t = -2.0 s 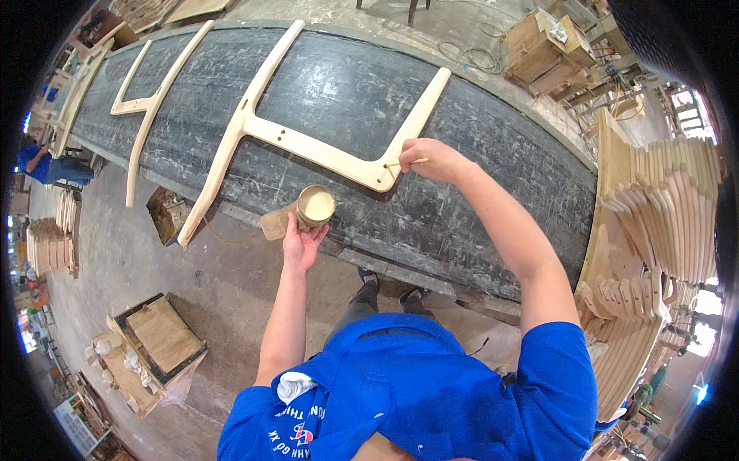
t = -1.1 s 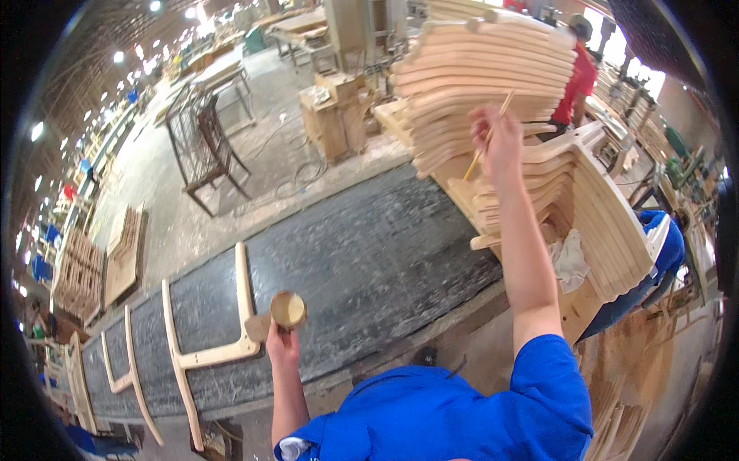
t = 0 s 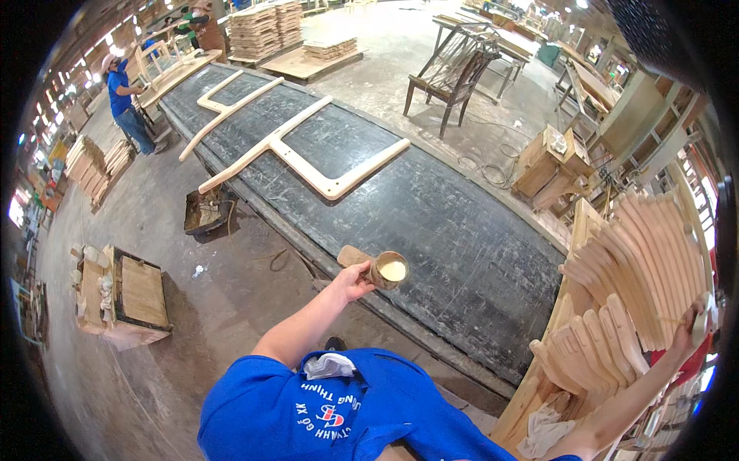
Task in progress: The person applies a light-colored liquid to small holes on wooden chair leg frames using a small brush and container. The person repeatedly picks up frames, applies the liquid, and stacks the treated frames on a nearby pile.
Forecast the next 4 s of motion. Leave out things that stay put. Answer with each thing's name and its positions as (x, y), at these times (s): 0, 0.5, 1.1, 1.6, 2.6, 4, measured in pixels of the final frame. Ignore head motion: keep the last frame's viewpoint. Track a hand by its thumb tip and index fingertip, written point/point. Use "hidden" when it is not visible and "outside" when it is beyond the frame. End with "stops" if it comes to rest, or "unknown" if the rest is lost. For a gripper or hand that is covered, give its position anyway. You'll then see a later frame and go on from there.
glue cup with wooden handle: (387, 271) (331, 250) (343, 263) (395, 269) (396, 246) (352, 266)
thin wooden brush: (684, 322) (570, 402) (535, 368) (513, 294) (433, 249) (420, 224)
wooden chair leg frame: (697, 248) (600, 178) (479, 255) (455, 269) stops
left hand: (368, 260)/(376, 261) (312, 246)/(325, 246) (326, 259)/(337, 259) (374, 260)/(383, 263) (376, 238)/(385, 240) (334, 263)/(343, 263)
right hand: (711, 310)/(708, 290) (639, 379)/(625, 345) (526, 369)/(519, 374) (514, 296)/(514, 292) (439, 245)/(437, 249) (415, 227)/(419, 227)

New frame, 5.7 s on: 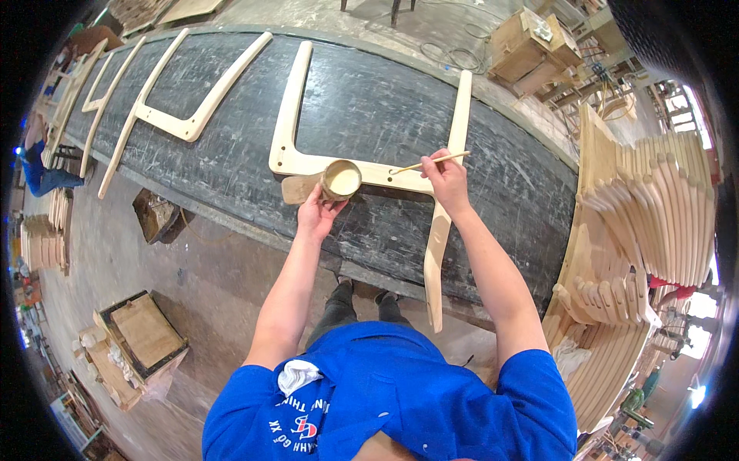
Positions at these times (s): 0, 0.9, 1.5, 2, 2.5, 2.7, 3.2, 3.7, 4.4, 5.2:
glue cup with wooden handle: (339, 181) (328, 200) (411, 182) (445, 170) (401, 171) (374, 182) (360, 187) (350, 205) (499, 256) (488, 261)
thin wooden brush: (431, 163) (412, 168) (471, 179) (494, 188) (489, 159) (475, 159) (468, 154) (472, 168) hidden hidden
wooden chair leg frame: (645, 316) (645, 316) (645, 316) (645, 316) (645, 316) (645, 316) (645, 316) (645, 316) (645, 316) (655, 338)
left hand: (318, 183)/(329, 177) (307, 206)/(316, 198) (387, 180)/(391, 174) (424, 169)/(431, 166) (384, 172)/(391, 166) (354, 187)/(362, 177) (339, 193)/(347, 184) (331, 214)/(339, 204) (500, 251)/(507, 245) (488, 258)/(493, 249)
right hand: (426, 158)/(430, 164) (409, 171)/(408, 169) (470, 172)/(466, 177) (501, 182)/(498, 186) (488, 157)/(489, 158) (471, 160)/(474, 159) (462, 154)/(467, 156) (471, 173)/(469, 171) (664, 330)/(669, 331) (643, 381)/(651, 386)

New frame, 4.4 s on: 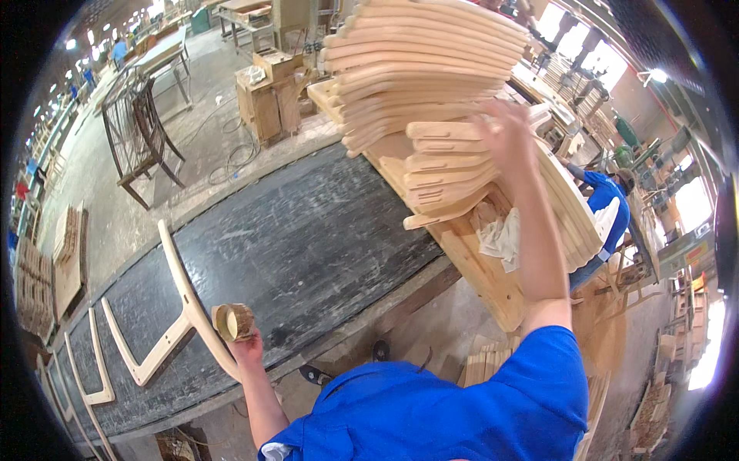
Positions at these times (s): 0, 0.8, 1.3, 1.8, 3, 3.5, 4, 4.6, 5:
glue cup with wooden handle: (234, 322) (233, 332) (207, 360) (229, 346) (236, 284) (234, 314) (239, 327) (247, 300) (265, 283)
thin wooden brush: hidden hidden (329, 162) (307, 222) (264, 259) (246, 250) (237, 262) (253, 254) (290, 244)
wooden chair leg frame: (531, 129) (543, 127) (332, 181) (327, 244) (307, 255) stops
left hand: (228, 319)/(232, 309) (224, 333)/(228, 322) (199, 364)/(201, 352) (211, 356)/(218, 344) (218, 299)/(226, 290) (222, 327)/(228, 318) (227, 344)/(232, 333) (233, 315)/(242, 306) (249, 297)/(255, 288)
right hand: (474, 123)/(486, 112) (570, 177)/(588, 162) (330, 197)/(322, 173) (296, 236)/(297, 227) (263, 253)/(264, 256) (243, 253)/(247, 250) (235, 268)/(240, 263) (251, 258)/(255, 257) (291, 237)/(292, 239)

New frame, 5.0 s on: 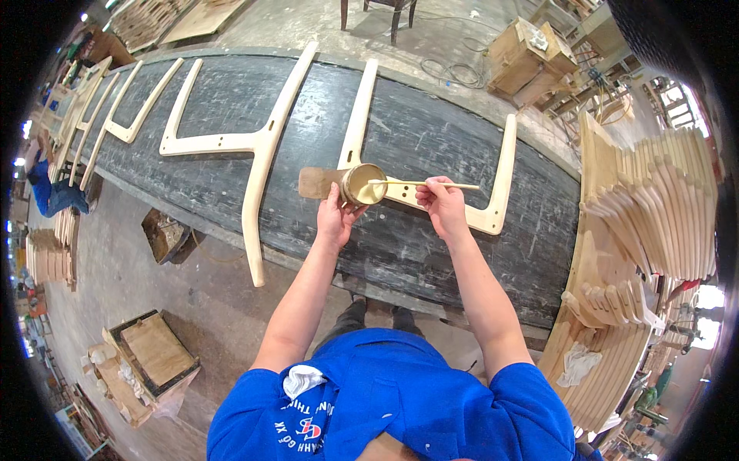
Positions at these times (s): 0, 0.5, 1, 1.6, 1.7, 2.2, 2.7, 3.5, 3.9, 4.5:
glue cup with wooden handle: (364, 186) (384, 188) (347, 206) (347, 212) (348, 213) (415, 206) (463, 210) (425, 225) stops
thin wooden brush: (425, 183) (449, 186) (432, 183) (427, 178) (429, 187) (476, 201) (517, 226) (517, 220) (519, 208) (516, 218)
left hand: (336, 182)/(350, 179) (356, 185)/(369, 181) (321, 211)/(335, 204) (323, 217)/(337, 208) (323, 218)/(336, 210) (388, 203)/(396, 199) (442, 206)/(453, 203) (405, 227)/(414, 220) (400, 230)/(409, 222) (399, 234)/(408, 226)
right hand: (433, 179)/(432, 181) (455, 179)/(453, 185) (424, 183)/(428, 183) (422, 183)/(422, 181) (426, 190)/(423, 188) (470, 200)/(469, 203) (523, 223)/(520, 225) (512, 219)/(515, 219) (515, 208)/(517, 209) (512, 219)/(511, 219)

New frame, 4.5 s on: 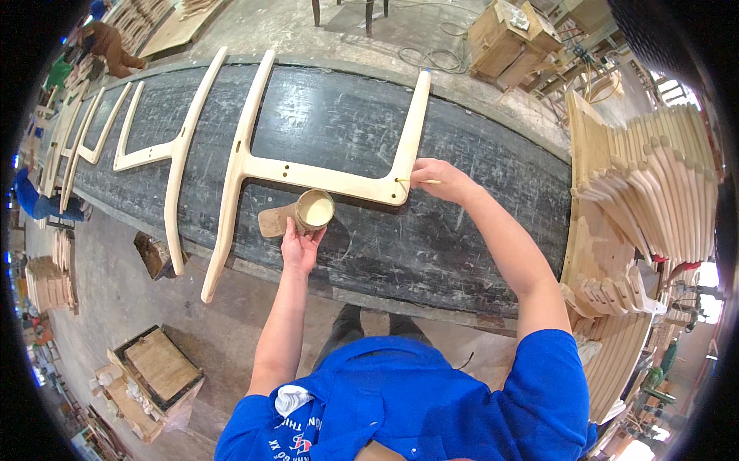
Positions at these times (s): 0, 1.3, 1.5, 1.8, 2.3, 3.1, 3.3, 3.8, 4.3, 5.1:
glue cup with wooden handle: (313, 210) (403, 223) (413, 231) (423, 231) (434, 230) (362, 240) (366, 245) (423, 256) (451, 259) (434, 236)
thin wooden brush: (418, 181) hidden hidden hidden hidden hidden (608, 354) (611, 299) (508, 248) (486, 231)
wooden chair leg frame: (706, 173) hidden hidden hidden hidden (586, 204) (531, 218) (499, 247) stops
left hand: (284, 219)/(299, 210) (380, 225)/(393, 215) (395, 230)/(406, 220) (401, 233)/(412, 222) (416, 233)/(431, 219) (340, 249)/(355, 235) (345, 258)/(359, 244) (399, 264)/(410, 253) (424, 259)/(435, 254) (407, 239)/(420, 232)

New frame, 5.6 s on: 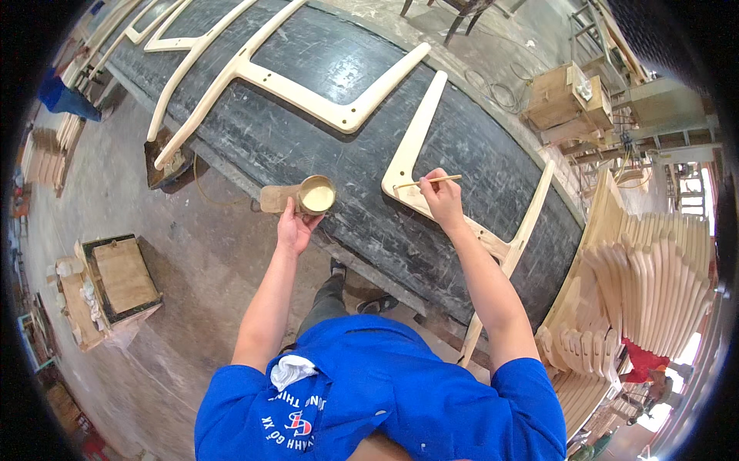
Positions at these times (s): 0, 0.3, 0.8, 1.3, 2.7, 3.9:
glue cup with wooden handle: (314, 196) (307, 203) (319, 204) (372, 190) (409, 218) (458, 229)
thin wooden brush: (427, 181) (419, 176) (421, 166) (459, 185) (502, 237) (524, 247)
left hand: (289, 196)/(306, 192) (284, 204)/(301, 199) (293, 206)/(309, 200) (347, 184)/(360, 182) (389, 217)/(401, 212) (441, 222)/(444, 218)
right hand: (421, 178)/(426, 181) (415, 175)/(421, 176) (415, 168)/(417, 168) (454, 185)/(450, 184) (500, 235)/(501, 238) (522, 248)/(519, 247)

